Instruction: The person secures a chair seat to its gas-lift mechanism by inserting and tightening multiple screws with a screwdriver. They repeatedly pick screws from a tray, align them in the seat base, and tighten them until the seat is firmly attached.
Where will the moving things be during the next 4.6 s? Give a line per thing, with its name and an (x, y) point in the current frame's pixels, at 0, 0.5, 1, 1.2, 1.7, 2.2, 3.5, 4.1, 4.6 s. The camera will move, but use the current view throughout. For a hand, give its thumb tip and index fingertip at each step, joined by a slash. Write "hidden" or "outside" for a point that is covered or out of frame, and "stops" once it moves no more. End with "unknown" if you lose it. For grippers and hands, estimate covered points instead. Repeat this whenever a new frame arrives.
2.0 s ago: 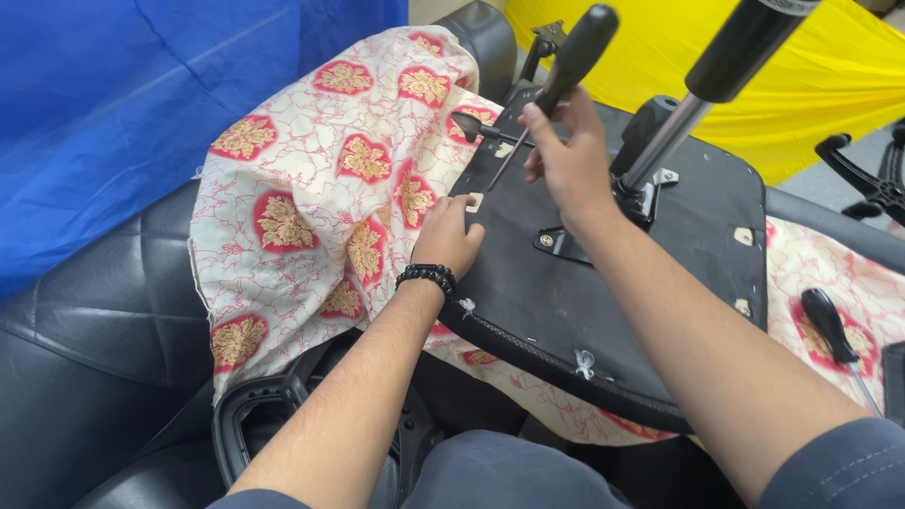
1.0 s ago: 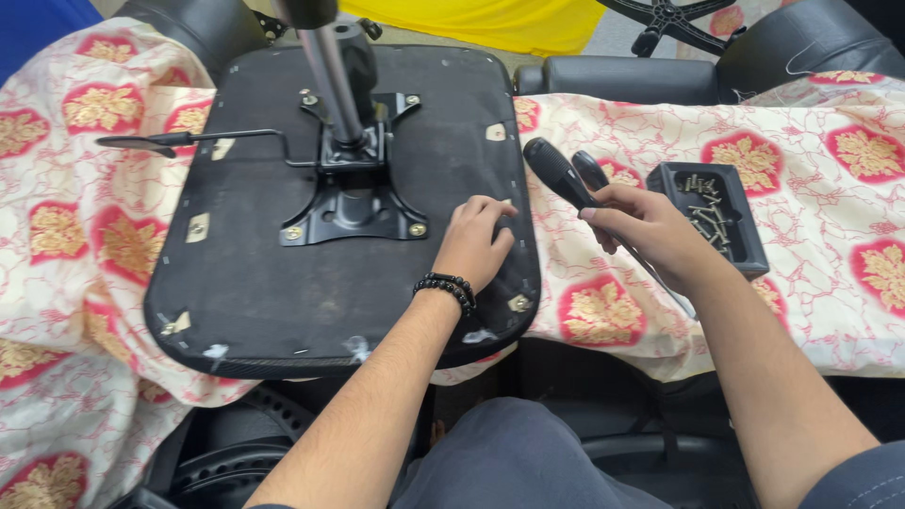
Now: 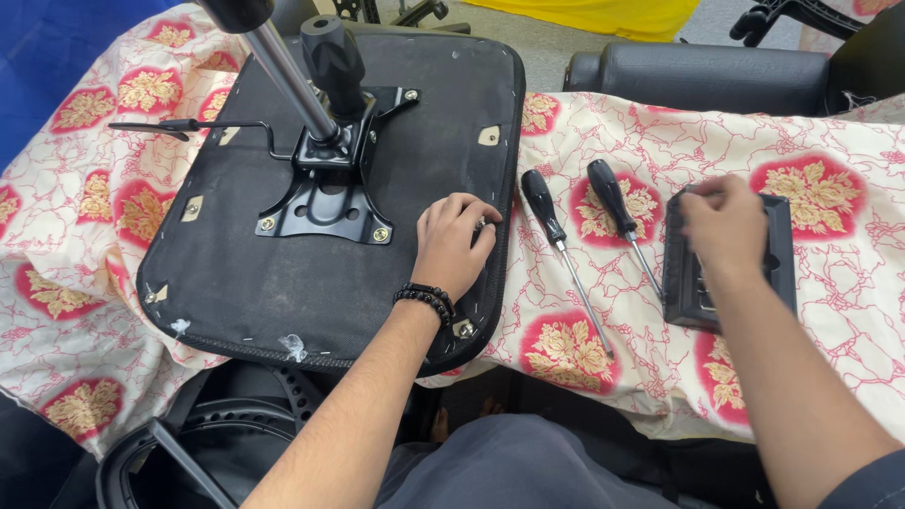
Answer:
brass screw: hidden hidden hidden hidden (566, 156) (552, 145) (485, 131) (477, 132) (486, 131)
left hand: (491, 230)/(495, 222) (492, 225)/(495, 216) (492, 222)/(495, 215) (485, 206)/(486, 193) (488, 184)/(485, 165) (464, 209)/(465, 194) (476, 145)/(473, 132) (493, 127)/(476, 129) (497, 132)/(480, 122)
right hand: (688, 201)/(694, 193) (715, 211)/(731, 210) (716, 195)/(729, 199) (697, 168)/(704, 169) (565, 160)/(573, 151) (550, 151)/(559, 144) (481, 117)/(503, 128) (477, 123)/(491, 122) (491, 125)/(492, 128)

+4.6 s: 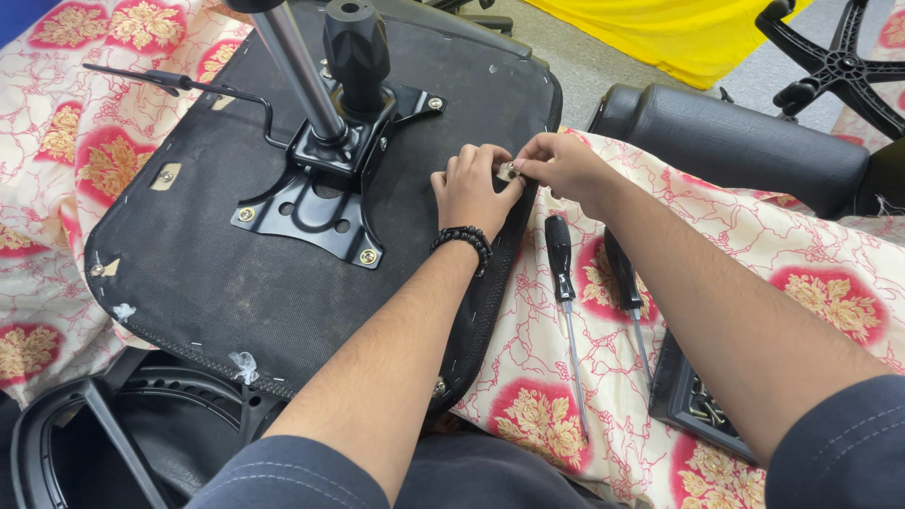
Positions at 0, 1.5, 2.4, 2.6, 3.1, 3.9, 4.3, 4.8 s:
long black-handled screwdriver: (568, 311) (641, 162) (670, 101) (658, 91) (611, 42) (599, 51) (590, 47) (566, 45)
left hand: (524, 179)/(508, 162) (503, 171)/(521, 163) (514, 174)/(516, 168) (515, 176)/(518, 167) (515, 175)/(514, 166) (517, 175)/(512, 167) (515, 174)/(513, 166) (516, 167)/(510, 159)
right hand: (519, 166)/(519, 168) (697, 134)/(691, 147) (683, 87)/(737, 54) (674, 74)/(731, 29) (598, 40)/outside (579, 33)/outside (568, 28)/outside (546, 52)/(561, 26)

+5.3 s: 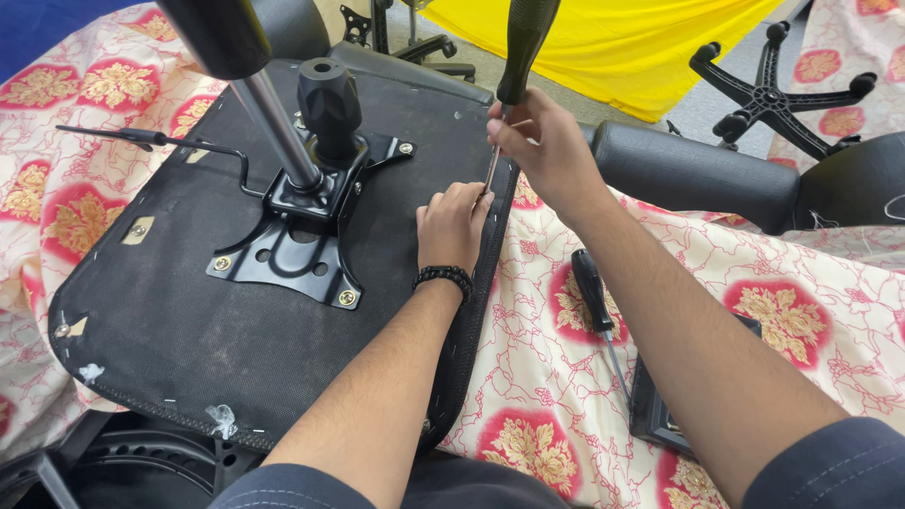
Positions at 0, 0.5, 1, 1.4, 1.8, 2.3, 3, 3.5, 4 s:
left hand: (489, 196)/(483, 192) (497, 192)/(489, 189) (495, 191)/(487, 183) (497, 179)/(489, 183) (498, 181)/(488, 182) (506, 177)/(502, 170) stops
right hand: (488, 130)/(496, 114) (484, 140)/(505, 140) (490, 149)/(502, 145) (490, 160)/(496, 151) (491, 161)/(494, 148) (497, 157)/(504, 143) (492, 148)/(508, 140) (490, 143)/(506, 137) (494, 148)/(502, 130)

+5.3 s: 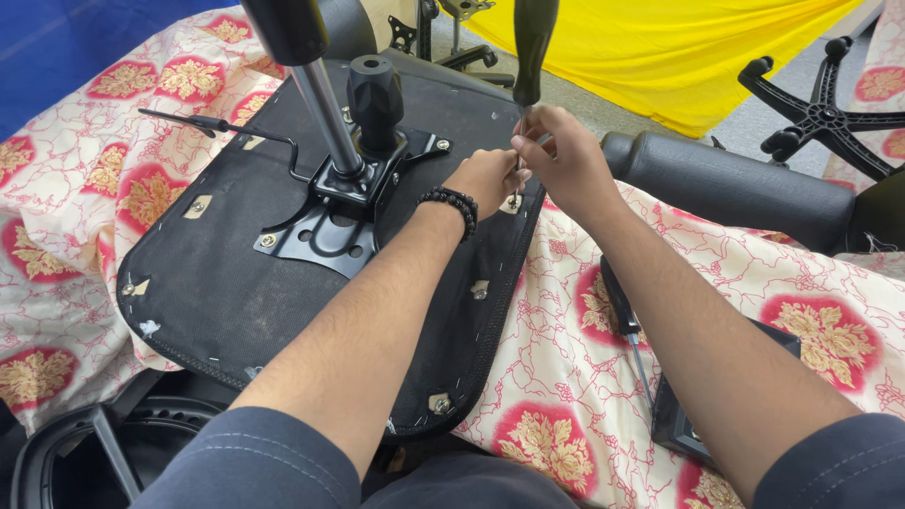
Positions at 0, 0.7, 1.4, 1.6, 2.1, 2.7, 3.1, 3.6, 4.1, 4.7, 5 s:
long black-handled screwdriver: (525, 106) (548, 117) (557, 111) (548, 113) (534, 124) (533, 114) (538, 118) stops
right hand: (514, 143)/(522, 130) (527, 145)/(537, 142) (522, 143)/(541, 143) (522, 154)/(529, 143) (519, 152)/(527, 134) (515, 137)/(531, 124) (512, 138)/(529, 135) (521, 139)/(531, 120) (526, 137)/(534, 120) stops

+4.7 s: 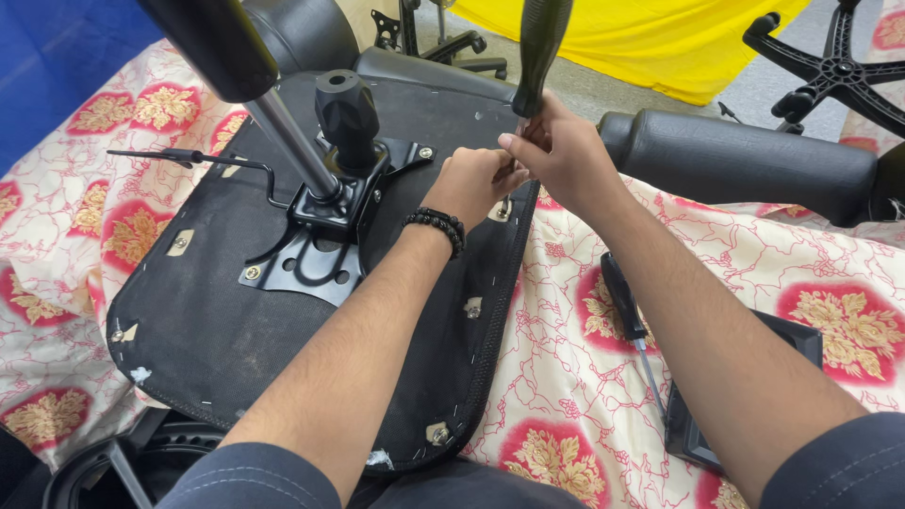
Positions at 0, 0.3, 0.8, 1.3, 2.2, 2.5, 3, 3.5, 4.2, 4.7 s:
long black-handled screwdriver: (525, 116) (521, 119) (590, 205) (575, 320) stops
brass screw: hidden hidden hidden hidden hidden hidden hidden (726, 384) (670, 326) (350, 269)
left hand: (522, 174)/(512, 174) (525, 172)/(522, 178) (485, 202)/(490, 187) (418, 280)/(432, 266) (607, 447)/(620, 431) (667, 472)/(679, 462) (662, 459)/(668, 446) (664, 449)/(667, 438) (609, 348)/(621, 314) (325, 278)/(340, 244)
right hand: (506, 141)/(521, 120) (504, 136)/(522, 128) (572, 204)/(582, 219) (570, 322)/(581, 325) (770, 421)/(751, 406) (775, 418)/(747, 393) (749, 422)/(725, 393) (719, 401)/(726, 383) (708, 334)/(678, 332) (363, 265)/(365, 267)

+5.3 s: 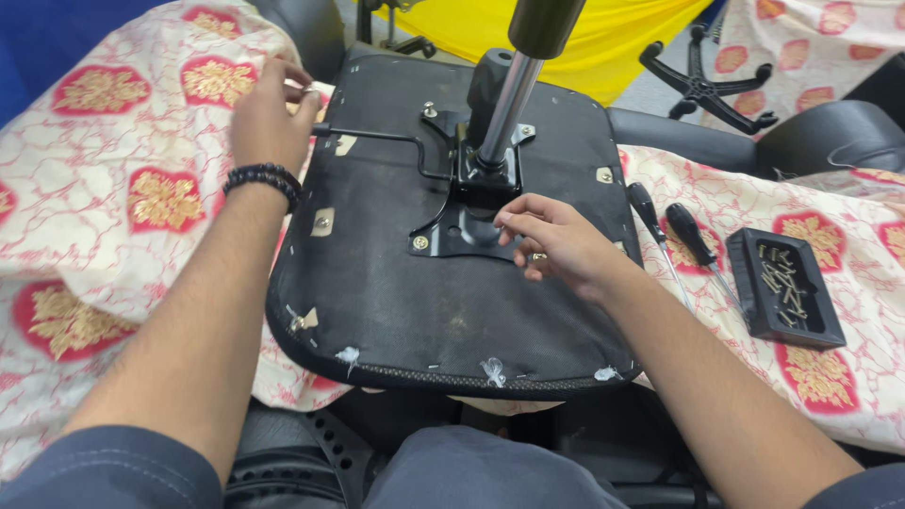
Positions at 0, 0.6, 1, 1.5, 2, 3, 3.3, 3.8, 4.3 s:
long black-handled screwdriver: (662, 245) (662, 245) (662, 245) (662, 245) (662, 245) (651, 244) (637, 208) (521, 151) (382, 47)
left hand: (315, 94)/(301, 84) (301, 154)/(295, 162) (307, 157)/(305, 160) (305, 154)/(309, 159) (304, 152)/(310, 165) (309, 164)/(295, 170) (317, 157)/(318, 166) (312, 144)/(286, 148) (305, 147)/(314, 149)
right hand: (502, 215)/(499, 225) (521, 203)/(517, 211) (520, 207)/(512, 216) (539, 209)/(529, 217) (551, 202)/(542, 210) (652, 273)/(657, 275) (638, 223)/(635, 230) (487, 194)/(479, 190) (351, 65)/(342, 81)

